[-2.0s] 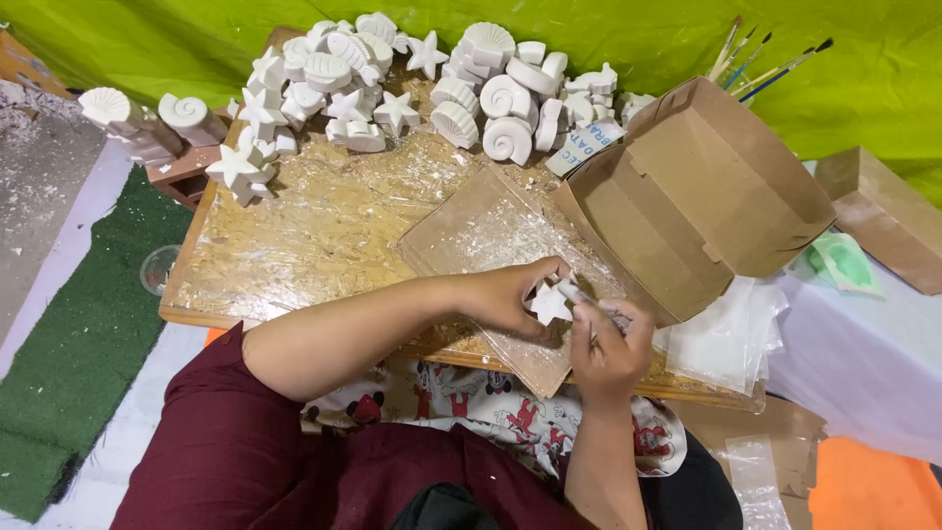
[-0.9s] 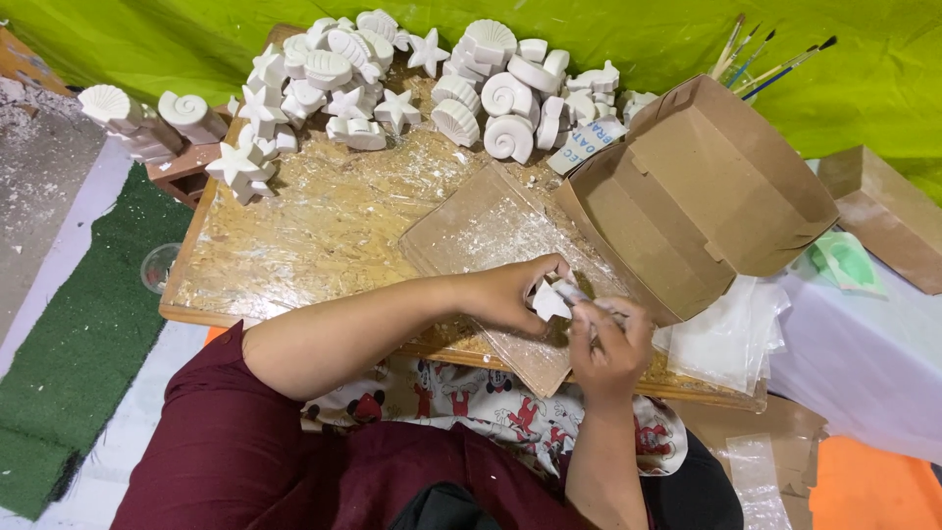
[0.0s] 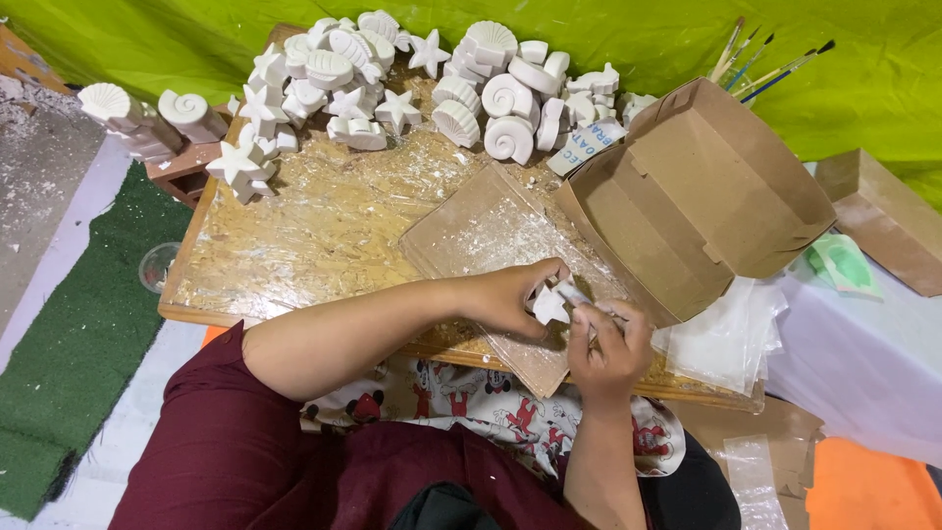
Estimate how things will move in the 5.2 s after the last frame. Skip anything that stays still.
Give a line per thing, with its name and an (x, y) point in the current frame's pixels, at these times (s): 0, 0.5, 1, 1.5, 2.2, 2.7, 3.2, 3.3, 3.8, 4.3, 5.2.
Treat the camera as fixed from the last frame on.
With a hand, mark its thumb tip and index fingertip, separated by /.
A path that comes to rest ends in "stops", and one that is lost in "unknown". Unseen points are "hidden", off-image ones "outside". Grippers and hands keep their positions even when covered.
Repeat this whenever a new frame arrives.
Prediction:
white plaster star: (549, 305) (551, 300) (554, 301) (560, 289) (559, 269) (564, 274) (555, 258) (556, 256) (550, 261) (541, 259) (561, 275)
folded gray sandpaper: (586, 303) (605, 299) (598, 298) (629, 296) (626, 300) (601, 291) (625, 291) (626, 291) (626, 292) (611, 295) (605, 291)
left hand: (547, 338)/(573, 295) (547, 334)/(567, 290) (549, 346)/(564, 295) (545, 320)/(563, 273) (558, 304)/(567, 256) (563, 304)/(582, 256) (552, 256)/(567, 249) (552, 248)/(570, 244) (566, 262)/(575, 252) (542, 212)/(564, 245) (557, 262)/(581, 261)
right hand: (584, 312)/(581, 310) (604, 310)/(601, 307) (598, 305)/(595, 301) (645, 321)/(653, 303) (617, 319)/(642, 277) (585, 301)/(581, 281) (616, 301)/(618, 276) (616, 301)/(619, 276) (620, 301)/(623, 278) (609, 309)/(604, 287) (603, 303)/(603, 277)

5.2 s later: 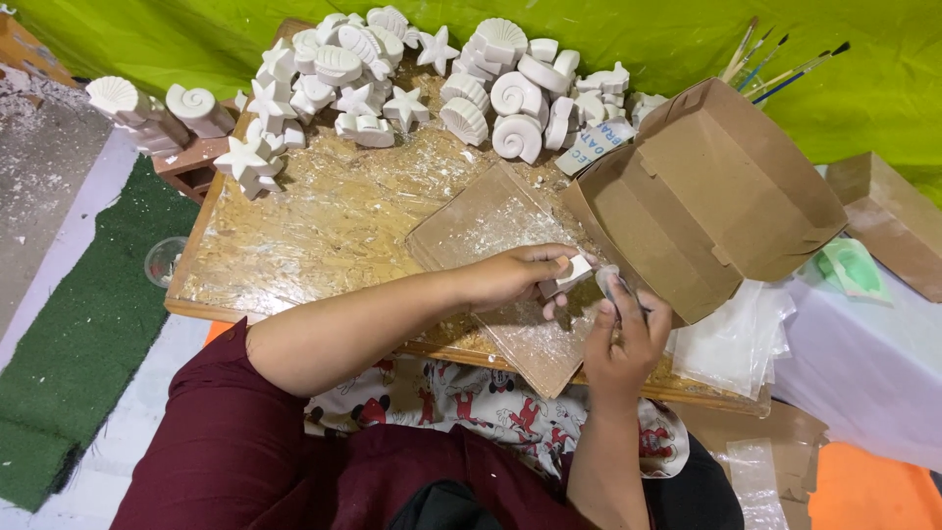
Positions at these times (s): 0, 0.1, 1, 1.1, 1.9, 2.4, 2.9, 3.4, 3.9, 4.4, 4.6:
white plaster star: (568, 275) (566, 276) (569, 282) (570, 284) (567, 296) (564, 295) (550, 299) stops
folded gray sandpaper: (612, 291) (599, 293) (600, 296) (607, 298) (613, 300) (612, 302) (575, 309) (593, 304) (584, 314) (581, 311) (592, 300)
left hand: (564, 262)/(588, 261) (564, 262)/(590, 259) (565, 260)/(585, 268) (566, 262)/(586, 272) (565, 269)/(584, 285) (561, 266)/(578, 286) (556, 240)/(562, 288) (556, 244)/(557, 291) (554, 244)/(553, 285) (555, 248)/(551, 294) (557, 253)/(554, 295)
right hand: (611, 304)/(610, 277) (598, 306)/(594, 284) (603, 312)/(594, 292) (608, 309)/(601, 288) (615, 310)/(608, 288) (617, 315)/(607, 291) (580, 317)/(565, 299) (602, 312)/(586, 290) (591, 324)/(577, 303) (587, 320)/(575, 305) (598, 309)/(585, 295)

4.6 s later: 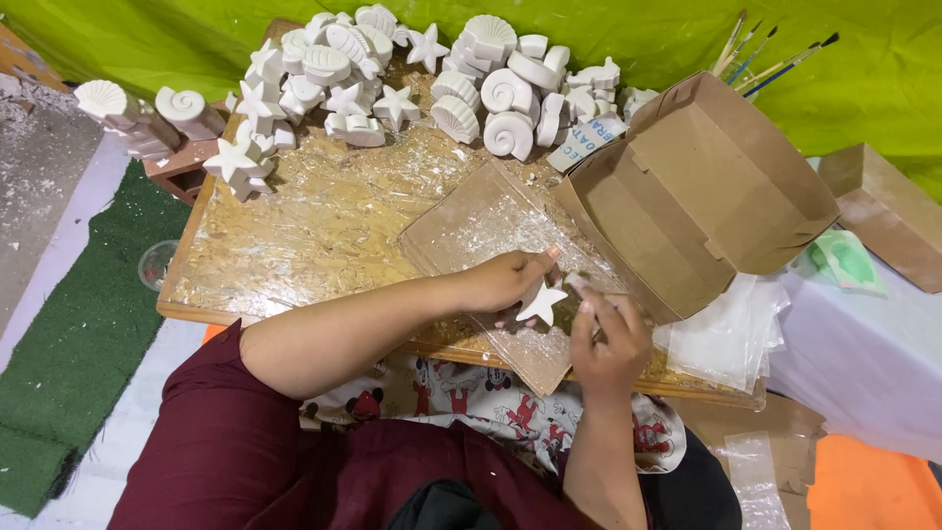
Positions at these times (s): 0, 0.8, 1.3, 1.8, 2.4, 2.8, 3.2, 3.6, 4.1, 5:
white plaster star: (542, 302) (567, 268) (566, 275) (568, 286) (573, 276) (554, 280) (554, 280) (555, 280) (555, 278) (549, 273)
folded gray sandpaper: (586, 296) (579, 292) (576, 294) (591, 296) (618, 296) (580, 301) (580, 299) (582, 298) (597, 292) (564, 314)
left hand: (549, 249)/(548, 291) (566, 290)/(586, 247) (560, 298)/(588, 260) (561, 302)/(591, 266) (566, 259)/(588, 265) (557, 247)/(567, 282) (553, 249)/(563, 277) (551, 252)/(561, 278) (549, 245)/(552, 277) (546, 241)/(550, 280)
right hand: (592, 305)/(579, 291) (580, 308)/(581, 276) (583, 310)/(578, 283) (594, 312)/(589, 286) (623, 313)/(620, 290) (587, 312)/(578, 288) (588, 311)/(577, 289) (590, 311)/(579, 285) (601, 307)/(594, 289) (572, 324)/(556, 307)

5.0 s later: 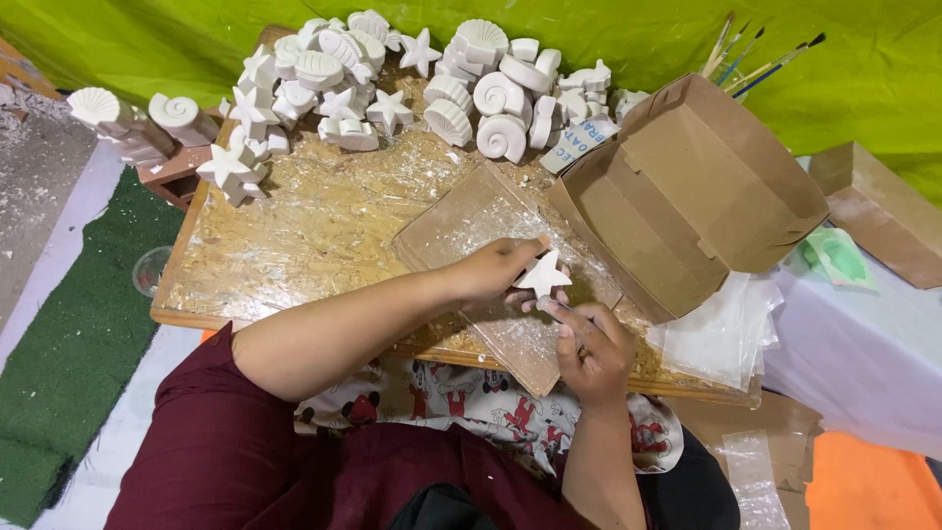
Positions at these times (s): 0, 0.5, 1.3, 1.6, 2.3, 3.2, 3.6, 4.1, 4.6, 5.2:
white plaster star: (543, 274) (545, 282) (554, 250) (559, 264) (560, 260) (561, 263) (562, 266) (560, 265) (550, 243) (565, 262)
folded gray sandpaper: (558, 314) (563, 310) (592, 287) (578, 291) (582, 296) (579, 292) (574, 294) (568, 301) (560, 304) (557, 299)
left hand: (539, 241)/(544, 280) (544, 250)/(551, 285) (550, 251)/(564, 227) (556, 263)/(577, 245) (556, 261)/(574, 230) (559, 261)/(579, 236) (560, 266)/(582, 243) (560, 264)/(581, 244) (547, 244)/(560, 210) (549, 251)/(553, 233)
right hand: (567, 323)/(551, 307) (571, 318)/(556, 299) (590, 306)/(589, 280) (578, 302)/(569, 284) (586, 306)/(580, 288) (582, 309)/(574, 285) (581, 310)/(566, 286) (574, 315)/(564, 299) (568, 317)/(554, 300) (566, 312)/(555, 292)

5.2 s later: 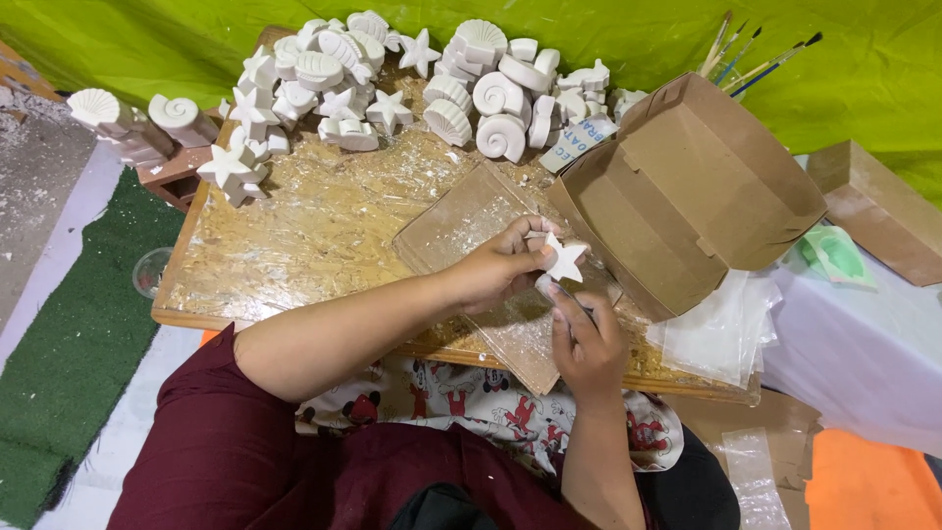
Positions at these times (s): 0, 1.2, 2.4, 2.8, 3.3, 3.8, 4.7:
white plaster star: (564, 261) (565, 262) (570, 289) (569, 288) (564, 292) (560, 296) (550, 283)
folded gray sandpaper: (556, 297) (595, 286) (612, 320) (602, 334) (593, 327) (623, 332) (558, 331)
left hand: (548, 250)/(552, 231) (555, 261)/(552, 239) (558, 279)/(565, 266) (560, 281)/(564, 266) (559, 273)/(563, 266) (560, 278)/(565, 270) (545, 245)/(564, 245)
right hand: (565, 311)/(554, 290) (595, 305)/(589, 286) (577, 305)/(589, 294) (575, 306)/(578, 298) (568, 303)/(577, 288) (596, 306)/(590, 311) (540, 335)/(556, 286)

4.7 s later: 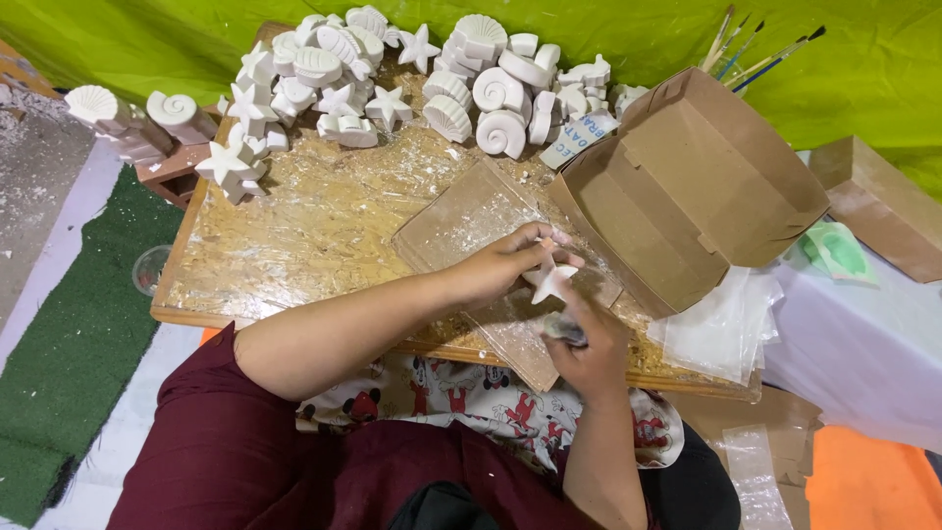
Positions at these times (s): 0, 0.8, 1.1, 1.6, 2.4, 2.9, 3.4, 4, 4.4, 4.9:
white plaster star: (552, 280) (555, 275) (554, 276) (562, 285) (558, 284) (554, 275) (543, 278) (527, 297) (529, 303) (534, 306)
folded gray sandpaper: (561, 328) (544, 336) (542, 340) (566, 328) (580, 359) (560, 357) (538, 350) (566, 360) (553, 365) (547, 367)
left hand: (548, 241)/(567, 241) (543, 247)/(567, 237) (550, 246)/(572, 241) (557, 269)/(565, 257) (565, 260)/(567, 248) (558, 245)/(566, 245) (565, 261)/(563, 255) (560, 276)/(560, 281) (559, 277)/(558, 278) (563, 281)/(568, 277)
right hand: (542, 332)/(558, 283) (526, 346)/(542, 289) (517, 341)/(520, 306) (549, 318)/(587, 273) (549, 342)/(594, 292) (531, 343)/(562, 292) (523, 328)/(529, 291) (545, 337)/(566, 292) (528, 358)/(531, 307) (521, 350)/(527, 307)

